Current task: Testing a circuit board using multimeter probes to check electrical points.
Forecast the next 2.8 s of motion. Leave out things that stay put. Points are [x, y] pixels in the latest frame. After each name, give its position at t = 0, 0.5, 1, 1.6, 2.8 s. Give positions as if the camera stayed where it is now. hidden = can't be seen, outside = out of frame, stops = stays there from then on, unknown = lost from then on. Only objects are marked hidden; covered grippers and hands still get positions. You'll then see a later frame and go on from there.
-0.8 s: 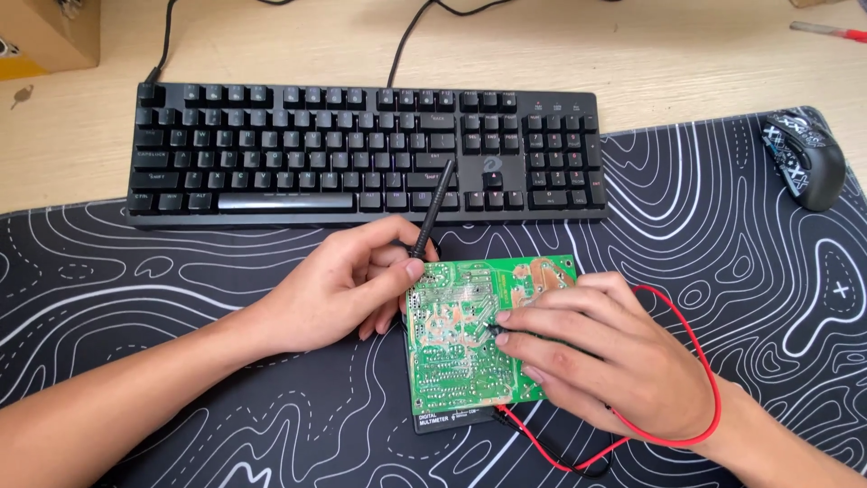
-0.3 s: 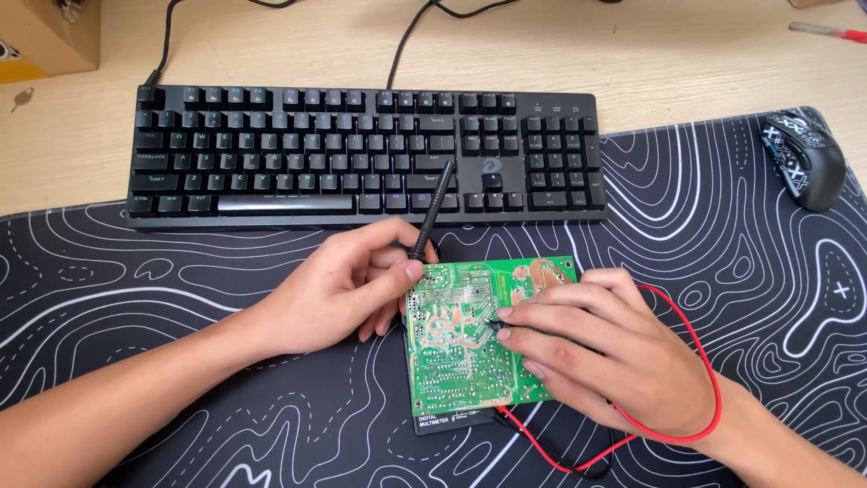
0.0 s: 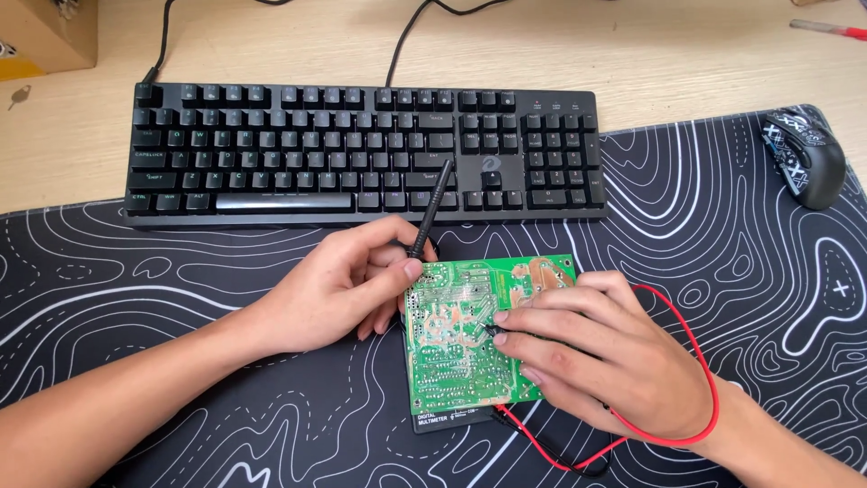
multimeter probe with red lead: [493, 329] [489, 343] stops

